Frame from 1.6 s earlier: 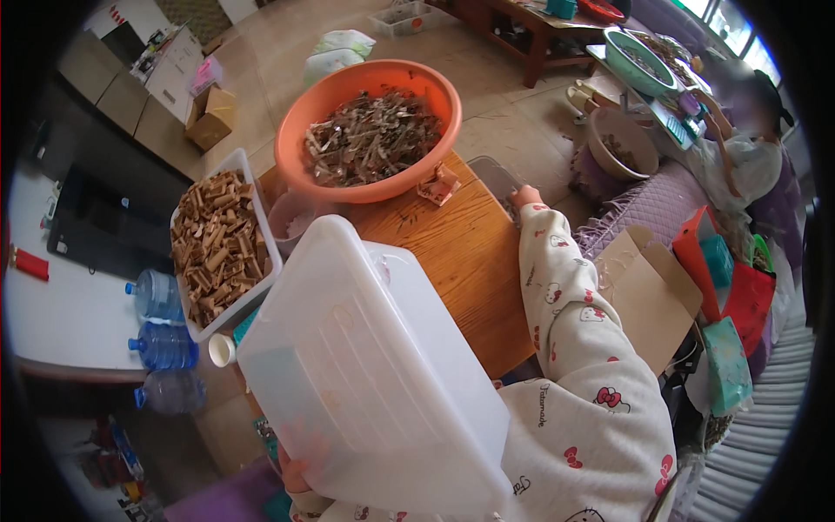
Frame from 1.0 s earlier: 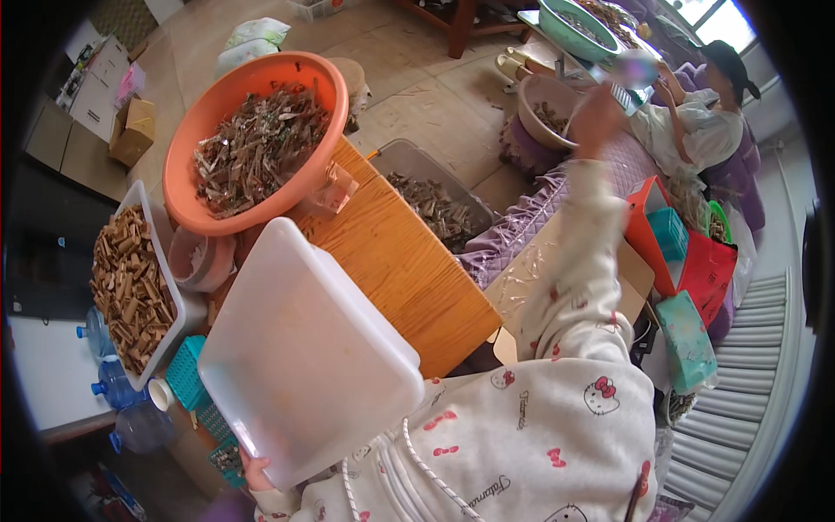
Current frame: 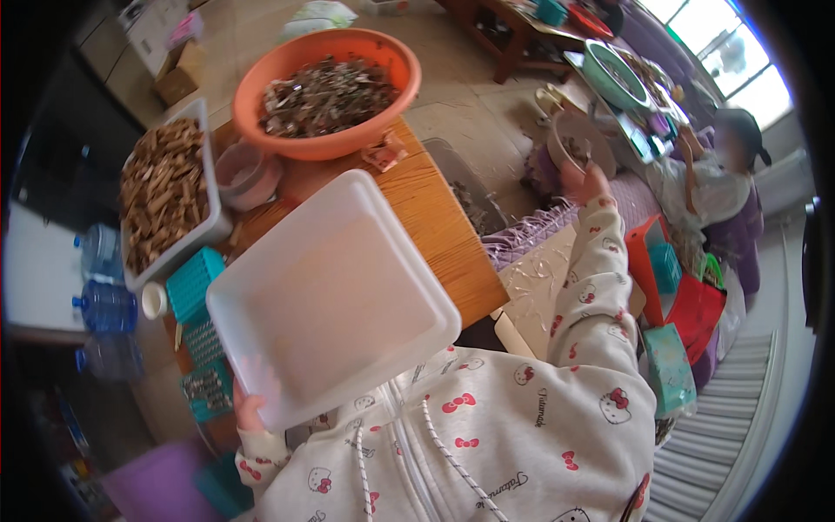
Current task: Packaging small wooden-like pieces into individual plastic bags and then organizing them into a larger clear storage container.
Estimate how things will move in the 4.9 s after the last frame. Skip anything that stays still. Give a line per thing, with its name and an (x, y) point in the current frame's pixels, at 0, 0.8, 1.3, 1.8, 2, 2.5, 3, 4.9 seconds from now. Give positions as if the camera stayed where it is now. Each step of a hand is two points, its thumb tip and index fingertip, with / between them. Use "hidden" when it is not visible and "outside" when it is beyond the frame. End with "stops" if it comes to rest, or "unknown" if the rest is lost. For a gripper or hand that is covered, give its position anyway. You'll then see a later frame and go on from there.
white plastic tub: (331, 300) (342, 265) (323, 193) (130, 236) (90, 261) (26, 288) hidden (303, 80)
clear storage bin with orange latches: (463, 193) hidden hidden hidden hidden hidden hidden (435, 203)
left hand: (259, 401)/(247, 359) (255, 396)/(226, 353) (226, 357)/(196, 312) (90, 409)/(74, 386) (75, 421)/(60, 402) unknown
right hand: (570, 163)/(568, 161) (433, 291)/(424, 248) (467, 215)/(452, 191) (140, 196)/(145, 175) (82, 216)/(86, 195) (37, 244)/(31, 222) unknown

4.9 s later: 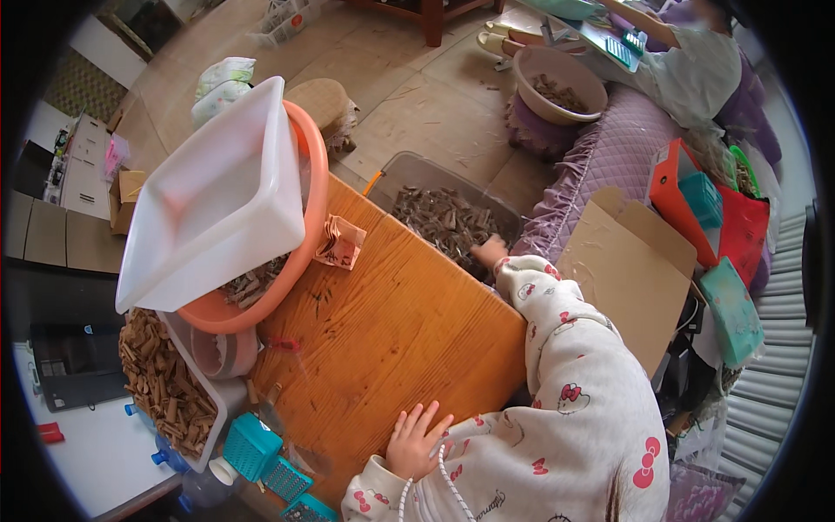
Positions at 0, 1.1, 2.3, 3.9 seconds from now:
clear storage bin with orange latches: (444, 215) (444, 161) stops
left hand: (453, 441)/(454, 416) (436, 439)/(451, 425) (425, 442)/(436, 423) (423, 458)/(438, 444)
right hand: (495, 245)/(508, 243) (465, 230)/(463, 242) (416, 246)/(421, 235) (414, 219)/(412, 216)

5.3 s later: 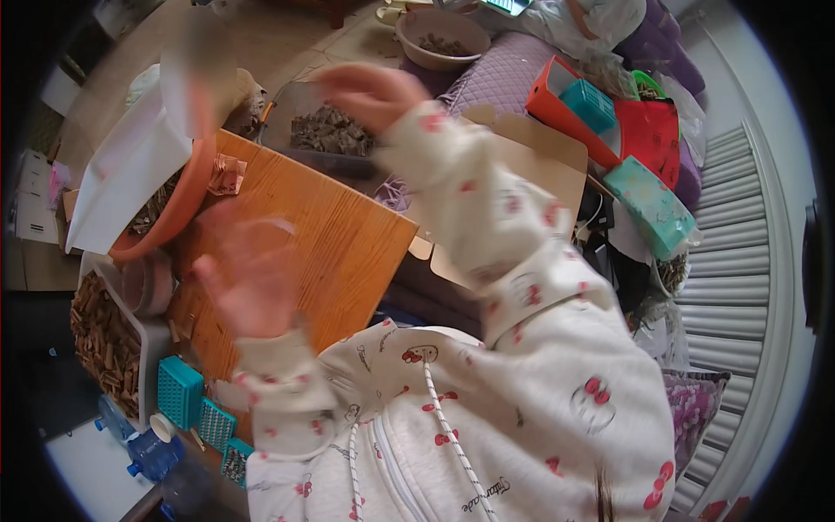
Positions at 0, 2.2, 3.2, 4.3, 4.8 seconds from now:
clear storage bin with orange latches: (324, 130) (341, 117) (330, 122) (317, 125) (317, 125)
left hand: (213, 267)/(239, 221) (307, 320)/(317, 316) (317, 315)/(325, 310) (337, 341)/(341, 333) (270, 392)/(244, 385)
right hand: (338, 106)/(329, 83) (384, 129)/(380, 125) (398, 102)/(379, 105) (325, 154)/(314, 131) (416, 108)/(386, 102)

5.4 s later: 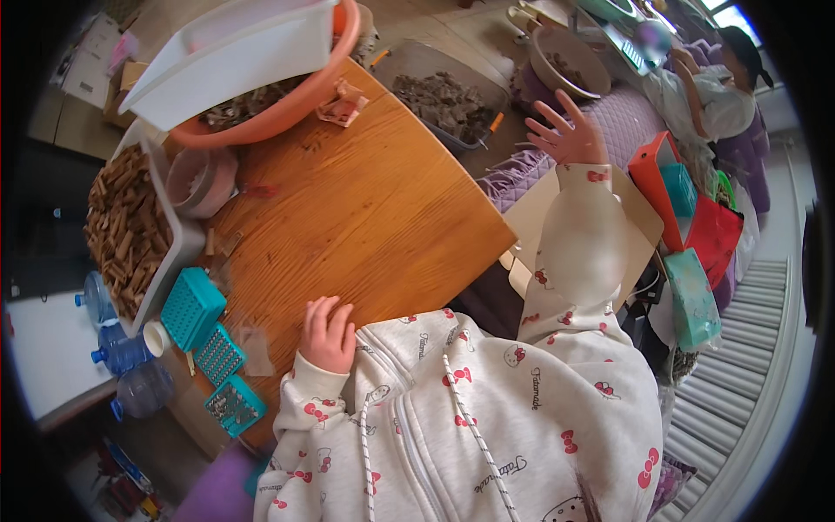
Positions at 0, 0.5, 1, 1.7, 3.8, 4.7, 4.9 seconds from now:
left hand: (344, 323)/(346, 307) (369, 301)/(385, 287) (368, 309)/(383, 295) (378, 318)/(384, 309) (385, 339)/(390, 322) (384, 344)/(390, 325) (383, 337)/(389, 319)
right hand: (583, 108)/(554, 96) (508, 239)/(497, 239) (505, 99)/(494, 90) (503, 115)/(505, 108) (447, 193)/(440, 186) (403, 142)/(400, 130) (453, 90)/(458, 83)

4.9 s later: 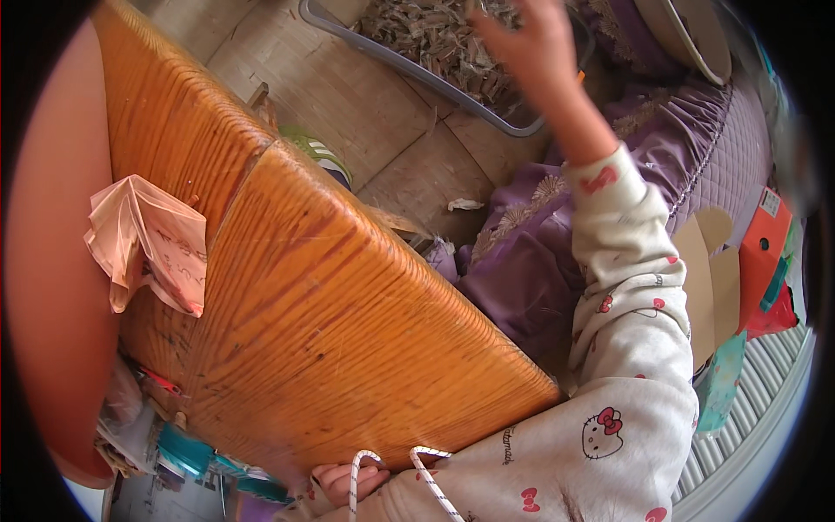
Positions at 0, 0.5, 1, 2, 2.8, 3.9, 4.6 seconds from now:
clear storage bin with orange latches: (437, 46) (434, 31) (437, 4) hidden outside outside outside
right hand: (472, 13)/outside (531, 77)/(525, 78) (531, 66)/(532, 62) unknown

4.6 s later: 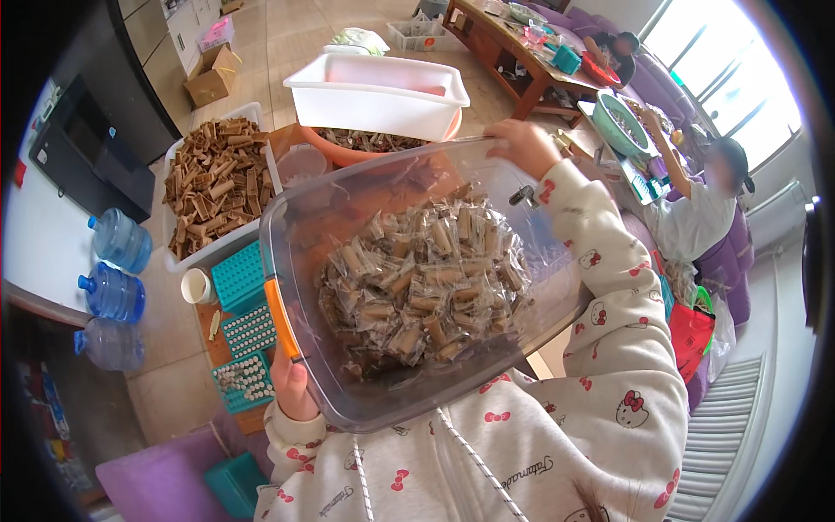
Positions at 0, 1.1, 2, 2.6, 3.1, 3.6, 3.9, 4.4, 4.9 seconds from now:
small bagged wooden piece: hidden hidden hidden hidden (472, 197) (487, 180) (469, 197) hidden hidden
right hand: (491, 153)/(488, 132) (632, 139)/(632, 132) (675, 162)/(675, 147) (472, 182)/(461, 180) (484, 201)/(487, 189) (503, 166)/(505, 168) (528, 160)/(522, 162) (570, 90)/(560, 99) (508, 192)/(504, 189)

